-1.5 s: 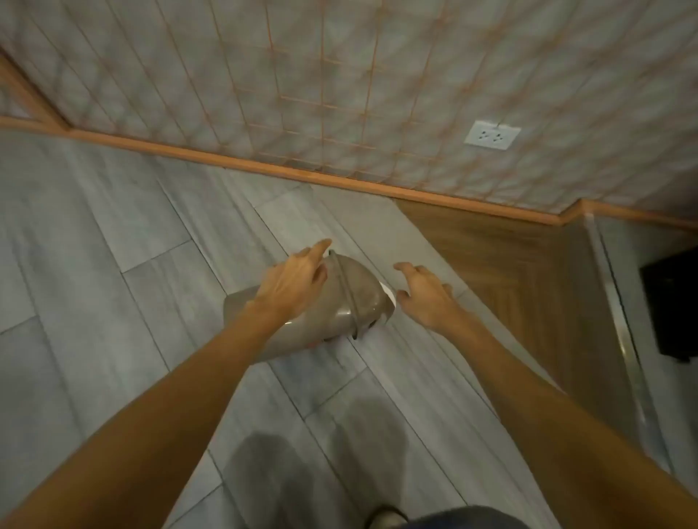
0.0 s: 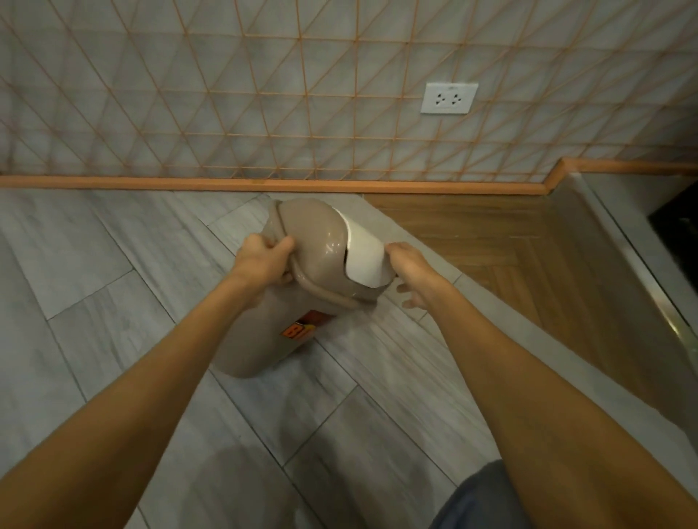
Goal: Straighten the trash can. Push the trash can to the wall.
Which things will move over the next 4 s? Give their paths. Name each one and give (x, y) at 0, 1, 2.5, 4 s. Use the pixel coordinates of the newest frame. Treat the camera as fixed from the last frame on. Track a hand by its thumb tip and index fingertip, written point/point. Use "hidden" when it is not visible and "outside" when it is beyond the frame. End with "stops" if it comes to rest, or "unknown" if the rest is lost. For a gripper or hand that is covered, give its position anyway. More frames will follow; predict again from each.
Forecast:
brown trash can with white swing lid: (305, 286) (306, 276) (331, 199) (315, 159)
left hand: (291, 242)/(291, 259) (234, 246)/(242, 247) (301, 157)/(288, 180) (293, 110)/(283, 141)
right hand: (391, 244)/(389, 247) (326, 226)/(356, 240) (352, 170)/(363, 174) (337, 125)/(351, 132)

